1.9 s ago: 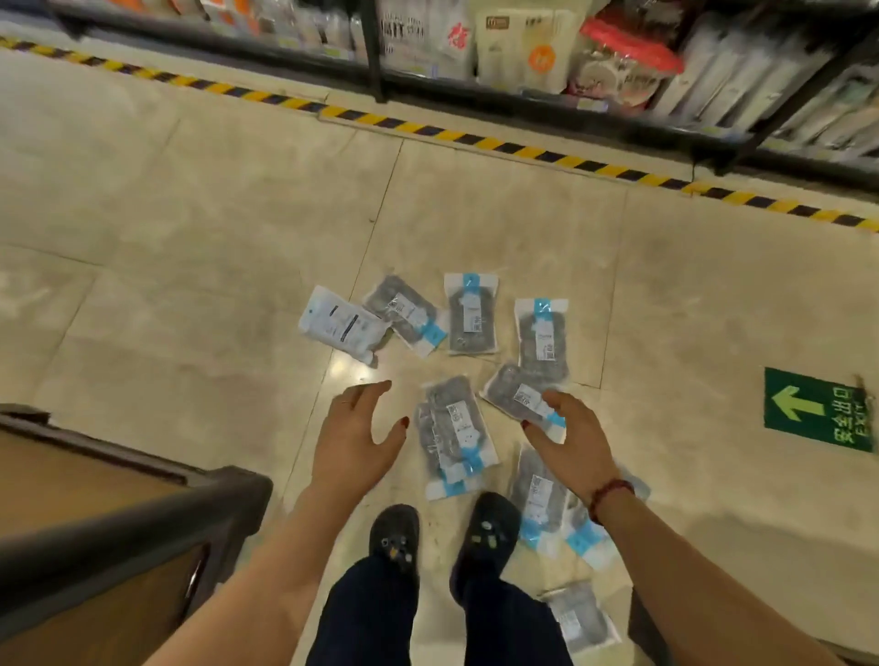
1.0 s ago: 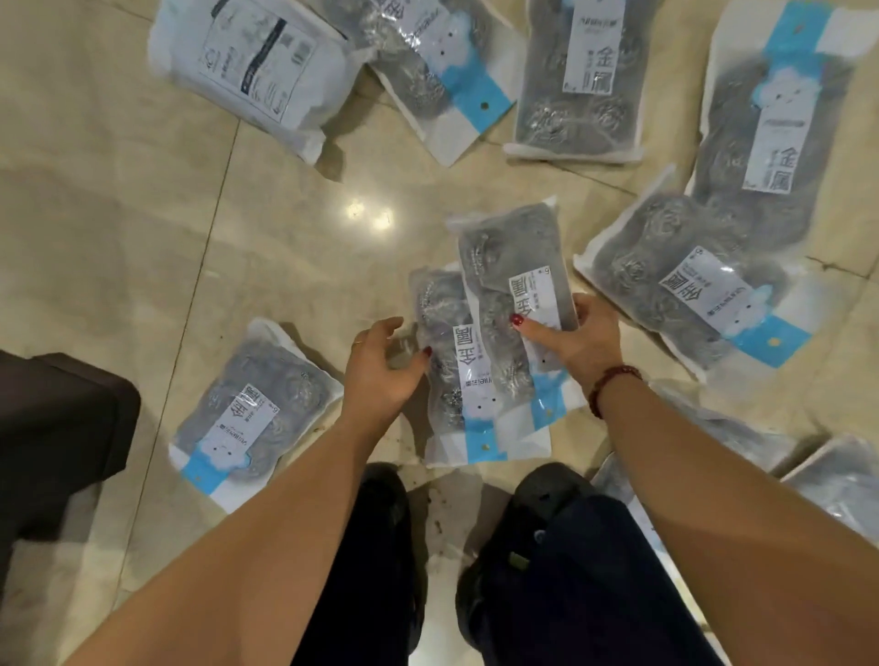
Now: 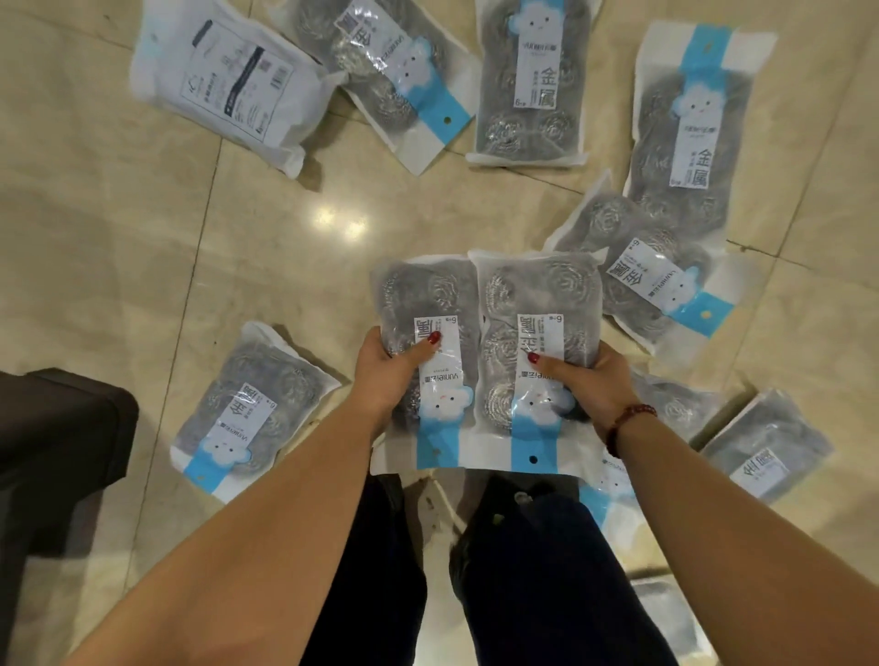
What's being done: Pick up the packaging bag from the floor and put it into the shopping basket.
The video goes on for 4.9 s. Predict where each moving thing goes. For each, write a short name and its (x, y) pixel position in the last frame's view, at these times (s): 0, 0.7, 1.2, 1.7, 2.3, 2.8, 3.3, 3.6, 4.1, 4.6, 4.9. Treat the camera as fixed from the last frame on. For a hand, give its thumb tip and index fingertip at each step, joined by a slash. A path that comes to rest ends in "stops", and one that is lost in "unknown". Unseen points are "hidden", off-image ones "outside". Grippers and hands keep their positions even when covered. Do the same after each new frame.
white and blue bag of steel scourers: (434, 364) hidden hidden hidden hidden hidden hidden hidden hidden outside outside
white and blue bag of steel scourers: (538, 361) hidden hidden hidden hidden hidden hidden hidden hidden hidden outside

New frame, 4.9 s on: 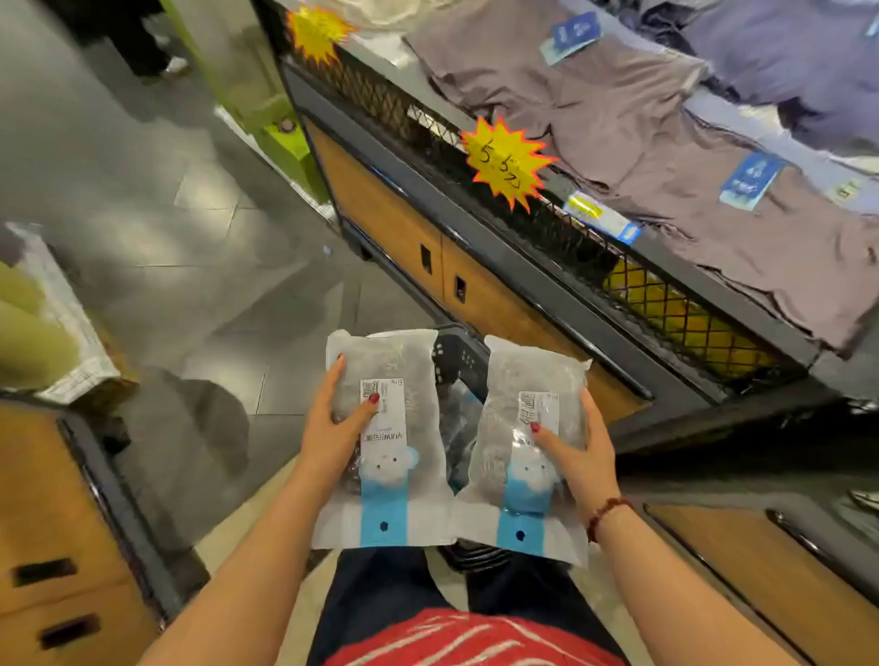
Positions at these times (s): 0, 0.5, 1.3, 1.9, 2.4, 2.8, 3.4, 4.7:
white and blue bag of steel scourers: (385, 438) (383, 378) (405, 425) (428, 445) (445, 436) (445, 436) (445, 436) hidden
white and blue bag of steel scourers: (530, 446) (490, 482) (474, 481) (481, 469) (481, 469) (481, 469) (481, 469) hidden
left hand: (372, 397)/(344, 357) (392, 326)/(395, 294) (426, 390)/(431, 365) (435, 411)/(437, 391) (436, 415)/(439, 399) (463, 404)/(478, 387) outside unknown
right hand: (533, 429)/(576, 389) (490, 444)/(553, 446) (479, 450)/(510, 451) (431, 436)/(451, 432) (459, 441)/(475, 445) (496, 460)/(517, 457) outside unknown

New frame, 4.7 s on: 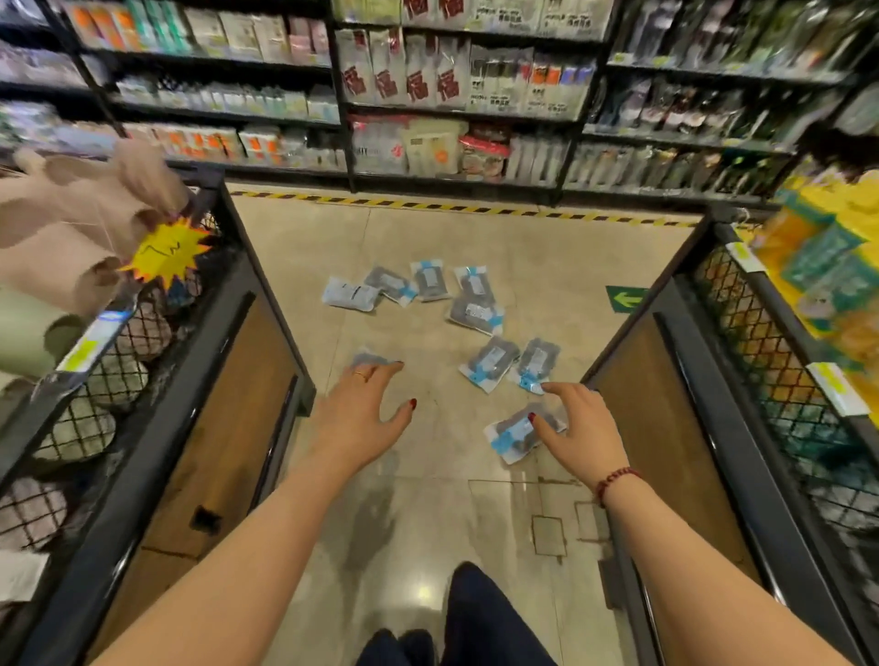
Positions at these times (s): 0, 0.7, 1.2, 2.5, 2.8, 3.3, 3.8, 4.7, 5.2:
white and blue bag of steel scourers: (490, 363) (490, 363) (490, 363) (492, 360) (489, 365) (498, 315) (529, 215) (553, 171) (561, 240)
white and blue bag of steel scourers: (536, 364) (536, 364) (536, 364) (536, 359) (536, 363) (546, 325) (578, 242) (569, 195) (512, 282)
left hand: (414, 401)/(398, 366) (485, 212)/(478, 197) (510, 175)/(513, 165) (503, 351)/(487, 348) (499, 357)/(490, 355) (506, 306)/(504, 305) (536, 199)/(528, 193) (568, 156)/(583, 149) (592, 226)/(621, 224)
right hand: (532, 417)/(541, 389) (556, 246)/(565, 240) (565, 212)/(576, 214) (534, 354)/(549, 370) (529, 359)/(539, 369) (541, 324)/(548, 324) (586, 232)/(588, 242) (587, 187)/(594, 203) (530, 277)/(536, 297)

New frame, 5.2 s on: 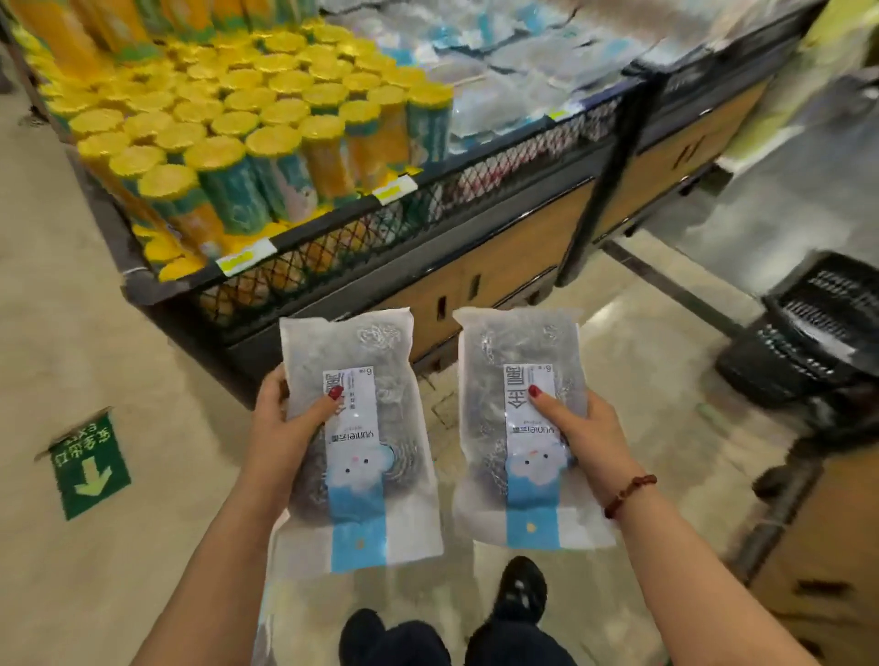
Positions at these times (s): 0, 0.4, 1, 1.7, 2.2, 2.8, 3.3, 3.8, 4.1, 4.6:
white and blue bag of steel scourers: (354, 439) (546, 374) (663, 270) (745, 211) (790, 181) (854, 195) outside (817, 288) (801, 305) (795, 323)
white and blue bag of steel scourers: (527, 426) (722, 415) (810, 321) (851, 250) outside outside outside (804, 332) (780, 357) (771, 369)
left hand: (337, 394)/(307, 362) (586, 316)/(558, 287) (720, 203)/(703, 188) (807, 147)/(794, 141) (854, 120)/(848, 117) outside outside outside (870, 294)/outside (868, 309)/(876, 315)
right hand: (531, 394)/(531, 383) (764, 374)/(759, 371) (860, 268)/(856, 272) outside outside outside outside (868, 316)/(858, 328) (838, 342)/(825, 351) (844, 304)/(841, 318)

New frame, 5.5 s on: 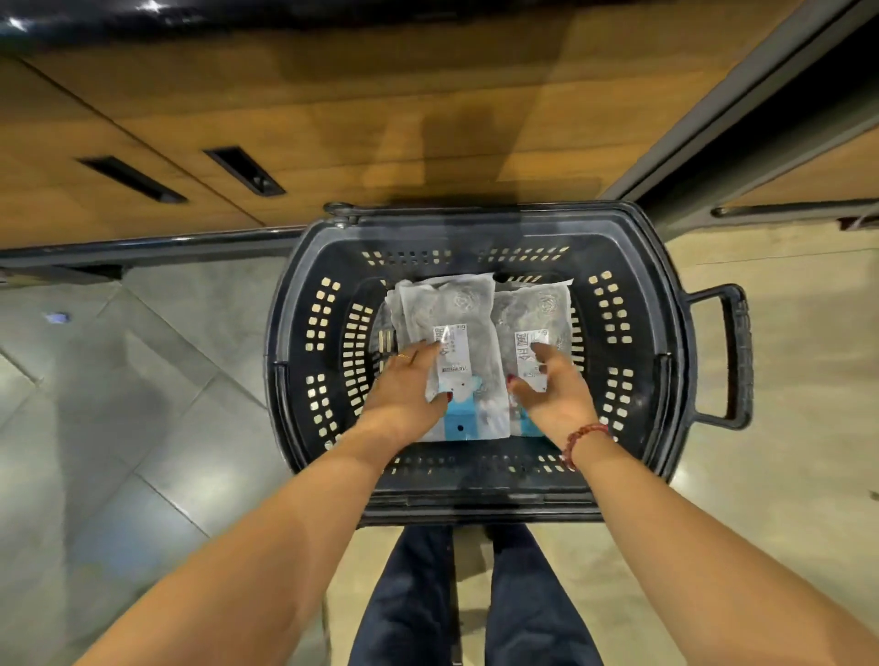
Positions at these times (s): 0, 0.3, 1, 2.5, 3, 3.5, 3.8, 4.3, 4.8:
left hand: (447, 388)/(437, 336) (483, 366)/(489, 271) unknown
right hand: (505, 380)/(523, 348) (625, 379)/(647, 325) unknown

